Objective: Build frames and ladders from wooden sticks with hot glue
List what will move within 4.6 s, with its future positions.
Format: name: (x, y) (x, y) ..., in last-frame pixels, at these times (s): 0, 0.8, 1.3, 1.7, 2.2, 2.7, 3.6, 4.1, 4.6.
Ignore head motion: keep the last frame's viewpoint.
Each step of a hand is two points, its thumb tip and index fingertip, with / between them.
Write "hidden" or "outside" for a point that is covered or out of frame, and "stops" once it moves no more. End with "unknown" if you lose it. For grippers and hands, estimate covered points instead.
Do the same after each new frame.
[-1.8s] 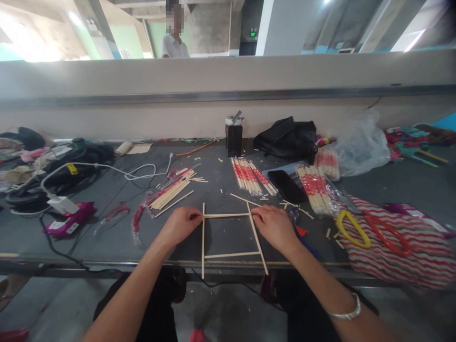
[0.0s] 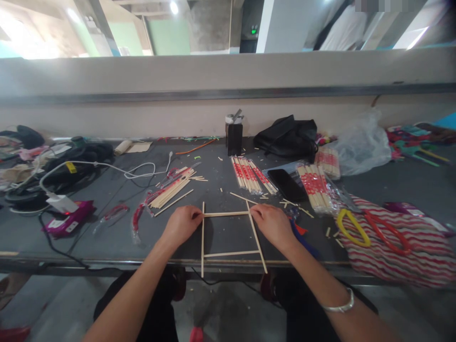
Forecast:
right hand: (254, 210)/(252, 216) (254, 210)/(251, 215) (256, 211)/(251, 210) (258, 209)/(257, 214) (260, 211)/(255, 208) (263, 211)/(257, 198) (259, 210)/(254, 200) (261, 208)/(257, 211) (260, 207)/(258, 212)

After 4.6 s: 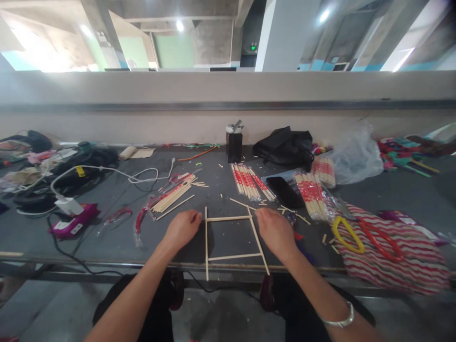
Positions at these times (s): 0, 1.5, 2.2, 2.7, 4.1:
left hand: (200, 214)/(198, 226) (205, 222)/(205, 226) (207, 220)/(202, 226) (194, 226)/(195, 240) (196, 239)/(197, 233)
right hand: (259, 213)/(257, 218) (256, 219)/(252, 219) (258, 218)/(257, 217) (268, 217)/(273, 232) (214, 221)/(208, 219)

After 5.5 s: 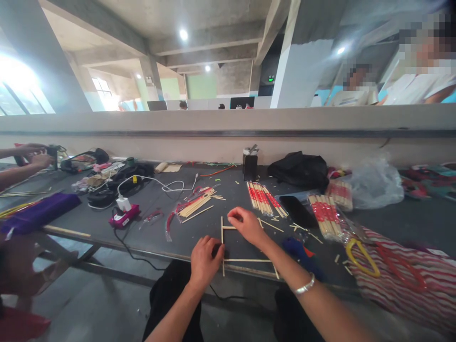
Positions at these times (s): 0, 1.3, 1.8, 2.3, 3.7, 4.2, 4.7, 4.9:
left hand: (221, 245)/(222, 246) (252, 282)/(246, 251) (258, 331)/(268, 307) (202, 235)/(204, 229) (222, 233)/(224, 230) (222, 228)/(223, 232) stops
right hand: (230, 218)/(228, 219) (251, 244)/(251, 259) unknown

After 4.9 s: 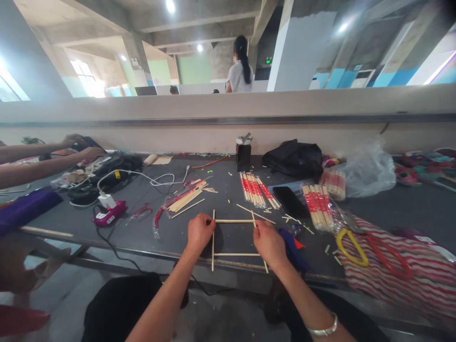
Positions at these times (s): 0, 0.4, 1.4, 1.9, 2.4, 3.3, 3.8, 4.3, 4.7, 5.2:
left hand: (212, 221)/(212, 225) (212, 221)/(213, 225) (211, 222)/(213, 225) (211, 221)/(212, 224) (211, 223)/(212, 226) (211, 222)/(215, 226) (211, 222)/(214, 226) (210, 221)/(213, 223) (212, 220)/(215, 221) (226, 291)/(231, 271)
right hand: (258, 228)/(255, 227) (258, 229)/(255, 227) (258, 229)/(255, 226) (258, 228)/(255, 226) (254, 223)/(251, 215) (224, 220)/(220, 224) (224, 220)/(218, 222) (248, 211)/(243, 211) (256, 215)/(253, 219) (225, 276)/(226, 292)

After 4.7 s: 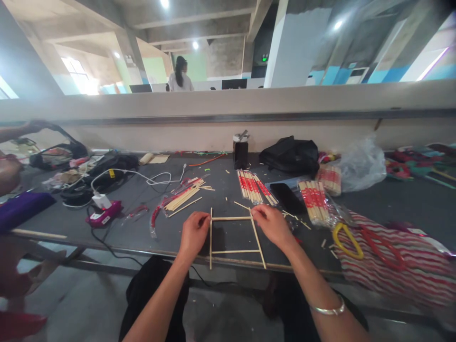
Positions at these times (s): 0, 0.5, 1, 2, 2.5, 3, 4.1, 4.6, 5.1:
blue hot glue gun: (295, 241) (295, 241) (295, 241) (295, 241) (295, 241) (285, 239) (239, 247) stops
wooden stick: (185, 207) (185, 207) (185, 207) (209, 237) (227, 261) hidden (203, 249) stops
left hand: (210, 217)/(213, 218) (224, 288)/(228, 268) (204, 282)/(211, 277) (181, 208)/(184, 209) (208, 273)/(219, 264) unknown
right hand: (254, 211)/(251, 216) (223, 273)/(224, 289) (215, 324)/(214, 327) (215, 338)/(219, 337) (271, 269)/(261, 260) (289, 244)/(295, 226) (235, 254)/(243, 274) (234, 254)/(245, 277) (234, 254)/(246, 277)

